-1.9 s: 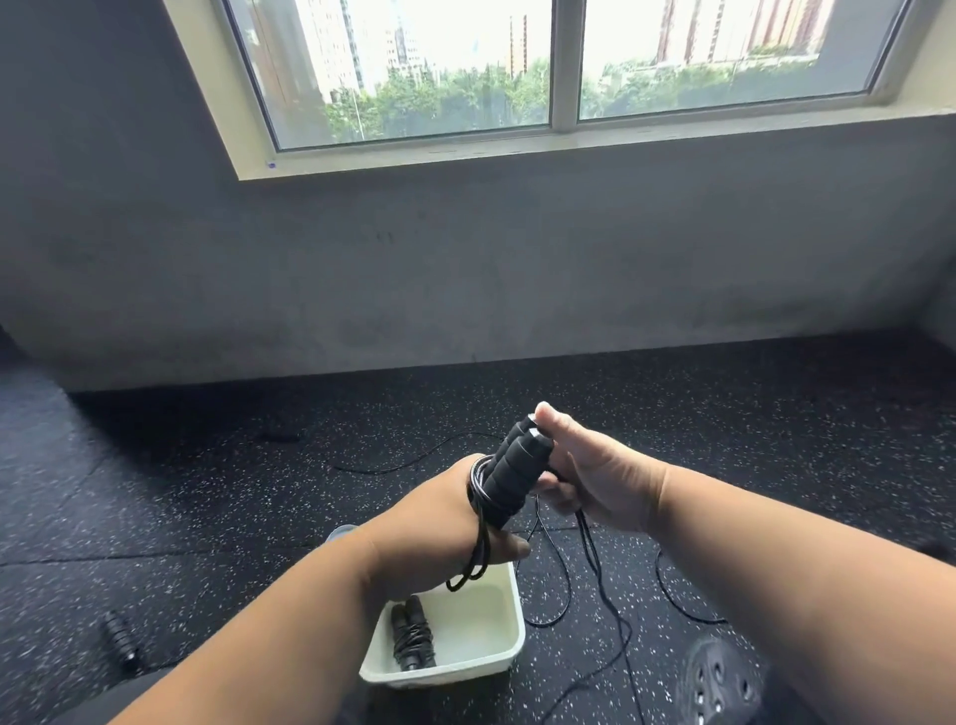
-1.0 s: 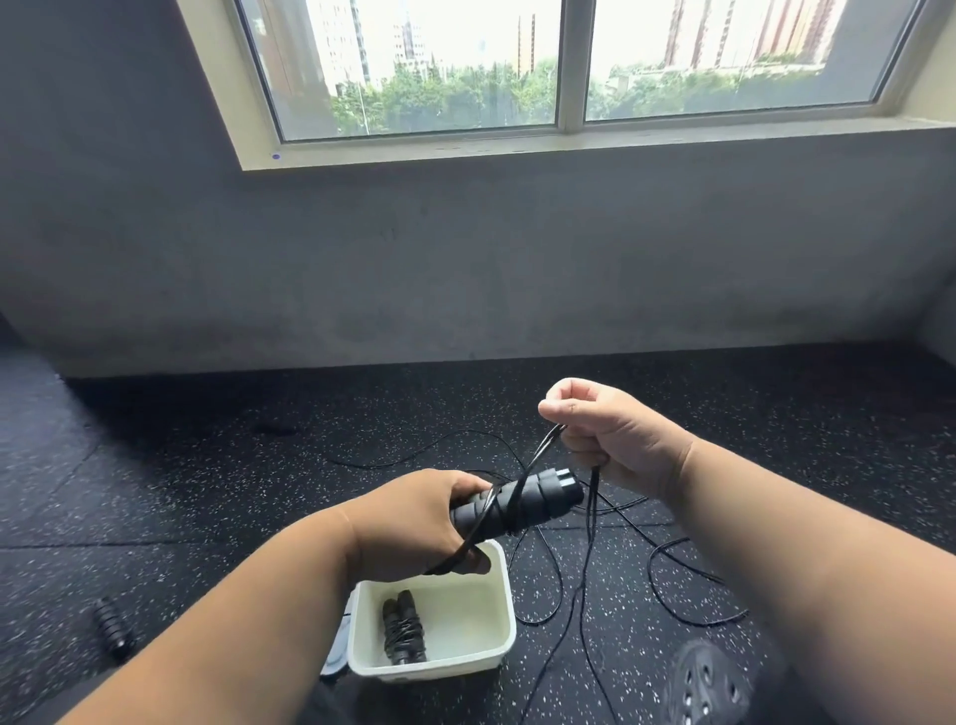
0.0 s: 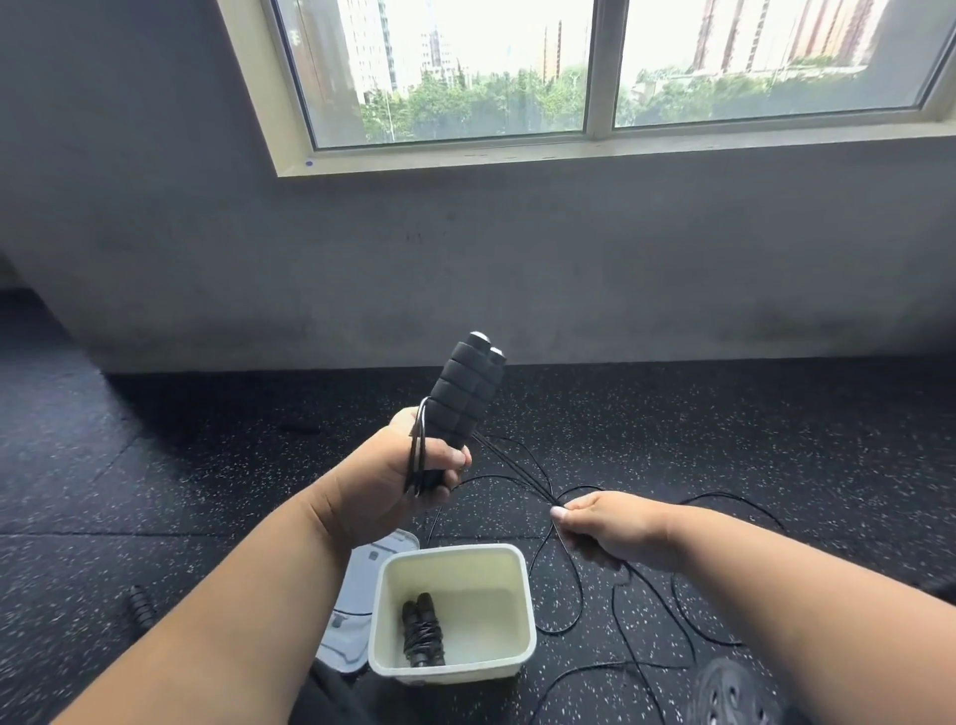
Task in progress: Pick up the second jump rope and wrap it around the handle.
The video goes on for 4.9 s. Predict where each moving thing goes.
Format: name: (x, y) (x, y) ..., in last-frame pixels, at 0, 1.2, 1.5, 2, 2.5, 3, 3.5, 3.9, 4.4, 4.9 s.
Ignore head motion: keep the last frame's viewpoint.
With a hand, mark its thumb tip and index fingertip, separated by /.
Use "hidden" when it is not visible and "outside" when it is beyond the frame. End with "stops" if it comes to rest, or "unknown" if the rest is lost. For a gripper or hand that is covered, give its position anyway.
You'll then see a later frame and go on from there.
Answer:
black jump rope with foam handles: (451, 410) (542, 487) (555, 461) (556, 500) (466, 438) (532, 551) (538, 532) (527, 508) (469, 414) (469, 396)
left hand: (464, 468)/(468, 431) (557, 559)/(568, 478) (576, 531)/(551, 430) (561, 573)/(564, 542) (488, 492)/(481, 462) (495, 564)/(533, 533) (504, 572)/(542, 528) (530, 561)/(551, 464) (493, 472)/(486, 439) (498, 464)/(493, 432)
right hand: (550, 512)/(573, 541) (519, 479)/(533, 515) (521, 438)/(541, 463) (531, 468)/(530, 482) (499, 497)/(508, 520) (505, 518)/(527, 507) (542, 495)/(561, 499) (532, 491)/(526, 499) (505, 467)/(501, 491) (519, 436)/(500, 434)

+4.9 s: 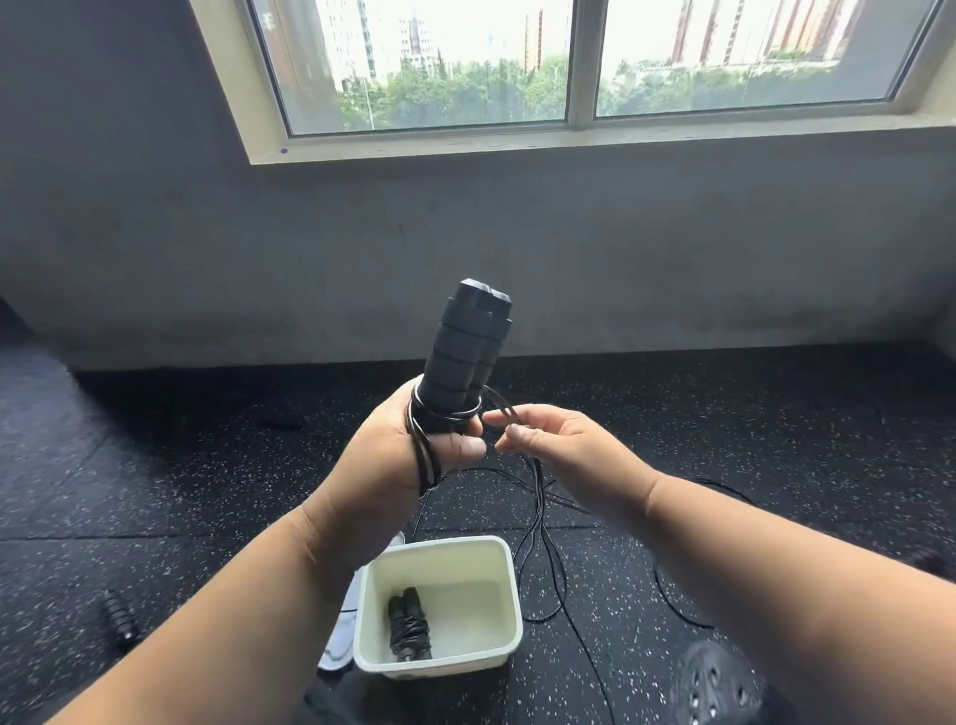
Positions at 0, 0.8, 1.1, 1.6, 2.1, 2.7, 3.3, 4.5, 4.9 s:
black jump rope with foam handles: (451, 389) (502, 525) (526, 525) (521, 488) (472, 450) (519, 546) (479, 453) (517, 497) (488, 455)
left hand: (482, 457)/(477, 425) (462, 541)/(512, 500) (501, 549)/(542, 515) (520, 528)/(548, 466) (499, 490)/(494, 415) (500, 556)/(539, 508) (493, 492)/(483, 417) (526, 548)/(541, 467) (509, 510)/(506, 425)
right hand: (503, 428)/(484, 427) (500, 469)/(517, 463) (519, 463)/(533, 468) (530, 430)/(532, 453) (497, 462)/(528, 513) (511, 491)/(523, 488) (512, 457)/(537, 502) (537, 422)/(544, 454) (524, 457)/(526, 480)

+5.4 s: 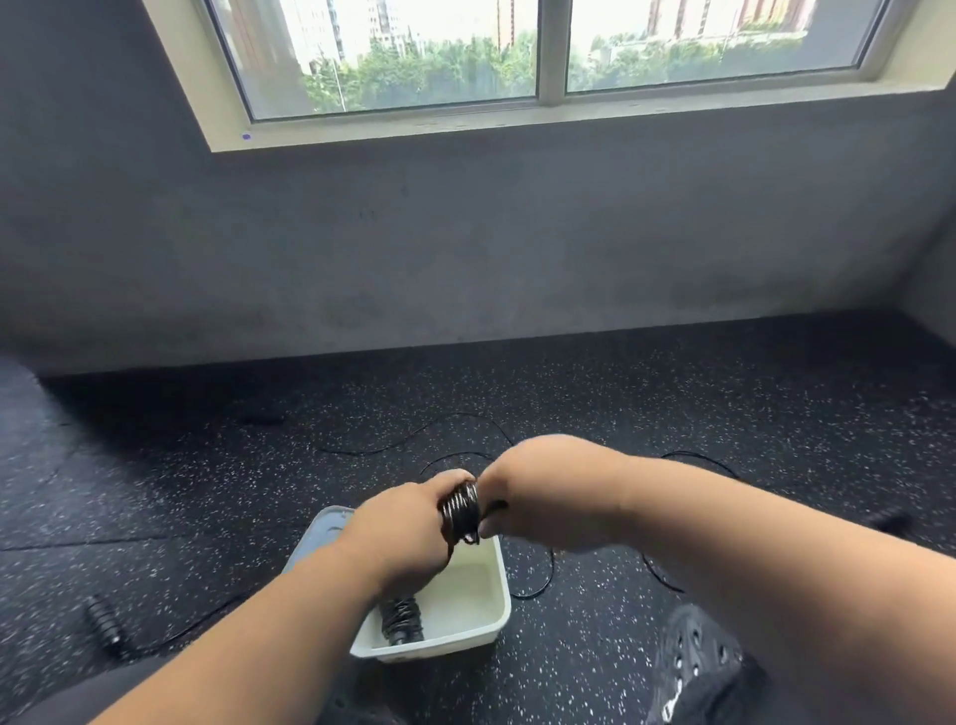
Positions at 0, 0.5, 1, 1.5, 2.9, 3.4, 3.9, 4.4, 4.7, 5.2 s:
black jump rope with foam handles: (462, 513) (470, 450) (419, 441) (479, 503) (433, 439) (406, 442) (395, 434) (398, 437) (390, 440) (395, 425)
left hand: (447, 530)/(480, 472) (493, 508)/(494, 443) (429, 489)/(413, 426) (456, 522)/(499, 455) (461, 465)/(436, 417) (440, 460)/(422, 444) (446, 440)/(423, 428) (436, 454)/(438, 469) (424, 437)/(431, 463) (435, 444)/(450, 455)
right hand: (481, 520)/(494, 515) (496, 447)/(507, 471) (459, 491)/(487, 502) (510, 479)/(528, 476) (501, 502)/(526, 485) (413, 566)/(444, 557) (453, 442)/(441, 451) (463, 426)/(462, 447) (462, 434)/(466, 450) (417, 465)/(415, 453)

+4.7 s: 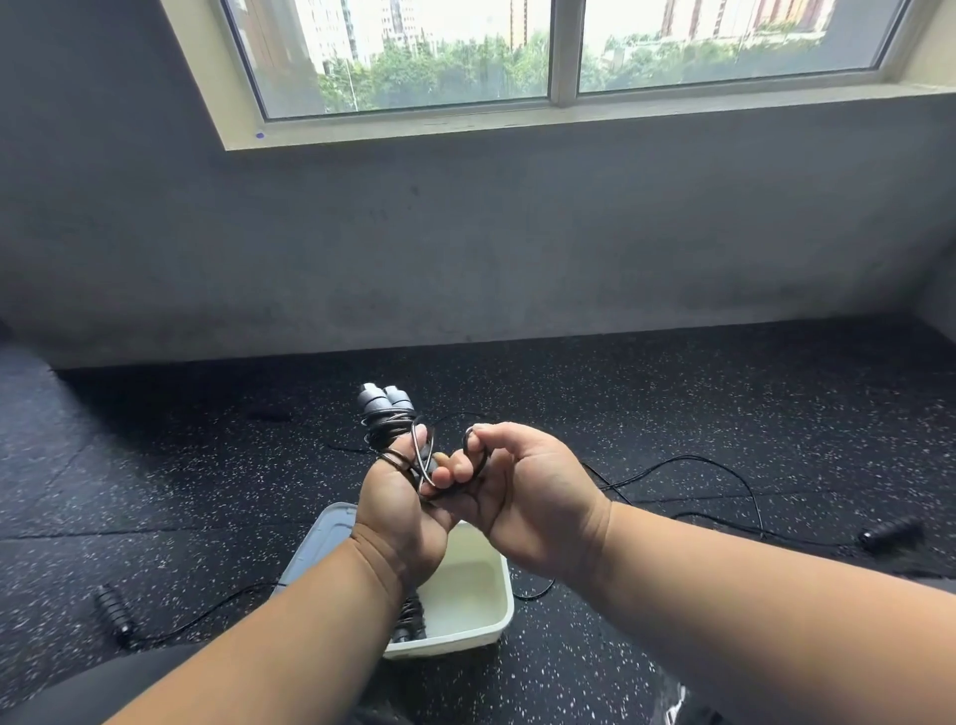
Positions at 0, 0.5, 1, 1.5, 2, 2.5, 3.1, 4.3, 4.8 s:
black jump rope with foam handles: (396, 438) (401, 424) (403, 414) (401, 417) (408, 418) (410, 413) (415, 421) (402, 396) (388, 403)
left hand: (430, 435)/(436, 462) (440, 443)/(456, 454) (452, 420)/(453, 413) (449, 446)/(432, 429) (470, 432)/(443, 425) (466, 450)/(444, 421) (468, 477)/(437, 435) (450, 418)/(437, 409) (407, 389)/(432, 391)
right hand: (468, 434)/(471, 449) (422, 464)/(420, 451) (434, 463)/(440, 465) (434, 492)/(456, 492) (457, 474)/(457, 491) (456, 472)/(446, 471) (453, 490)/(439, 471) (462, 467)/(439, 449) (462, 472)/(432, 417)

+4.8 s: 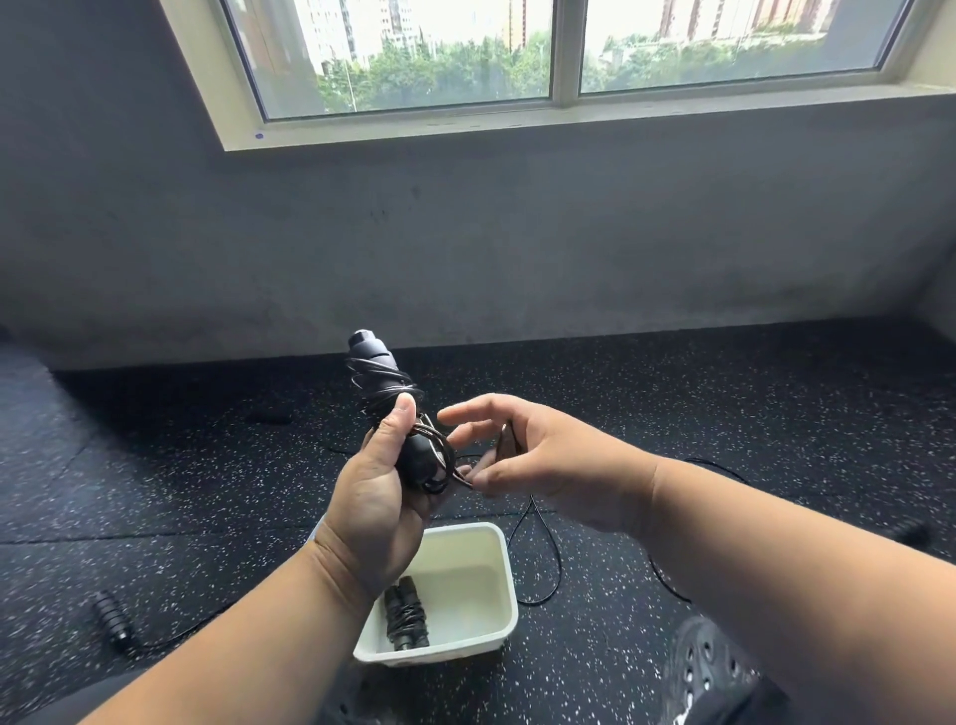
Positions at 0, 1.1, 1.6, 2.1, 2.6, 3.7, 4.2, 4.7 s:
black jump rope with foam handles: (396, 410) (418, 419) (416, 412) (436, 416) (390, 398) (455, 430) (439, 422) (403, 407)
left hand: (416, 396)/(439, 396) (442, 413)/(481, 421) (443, 415)/(450, 429) (473, 440)/(471, 433) (418, 416)/(416, 404) (478, 461)/(484, 447) (445, 449)/(465, 434) (419, 423)/(423, 419)
right hand: (473, 482)/(441, 424) (472, 431)/(463, 436) (493, 458)/(498, 456) (489, 412)/(468, 447) (562, 455)/(537, 447) (463, 494)/(449, 478) (513, 441)/(499, 460) (526, 436)/(523, 462)

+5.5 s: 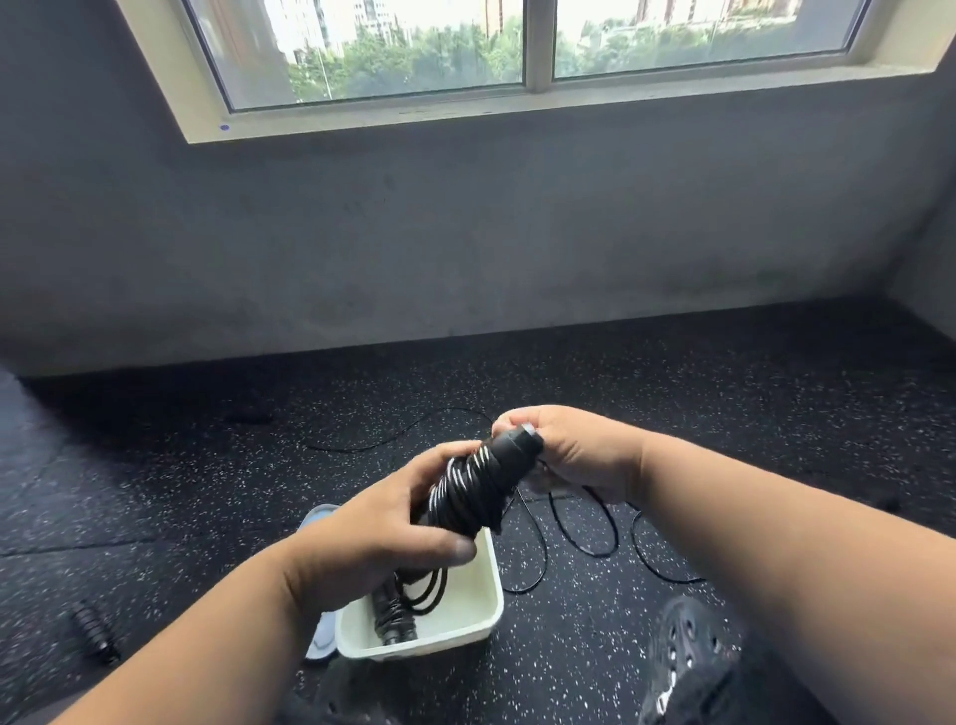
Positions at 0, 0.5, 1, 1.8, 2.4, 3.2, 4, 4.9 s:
black jump rope with foam handles: (466, 493) (431, 442) (419, 441) (396, 425) (390, 422) (378, 414) (378, 425) (380, 430)
left hand: (470, 554)/(498, 458) (452, 471)/(463, 433) (451, 460)/(445, 421) (423, 434)/(427, 420) (424, 422)/(398, 399) (410, 405)/(394, 397) (407, 415)/(395, 409) (407, 421)/(391, 416)
right hand: (485, 443)/(507, 455) (456, 448)/(444, 478) (445, 464)/(444, 499) (444, 452)/(428, 454) (426, 492)/(412, 475) (424, 443)/(416, 451) (416, 453)/(409, 471) (394, 472)/(410, 468)

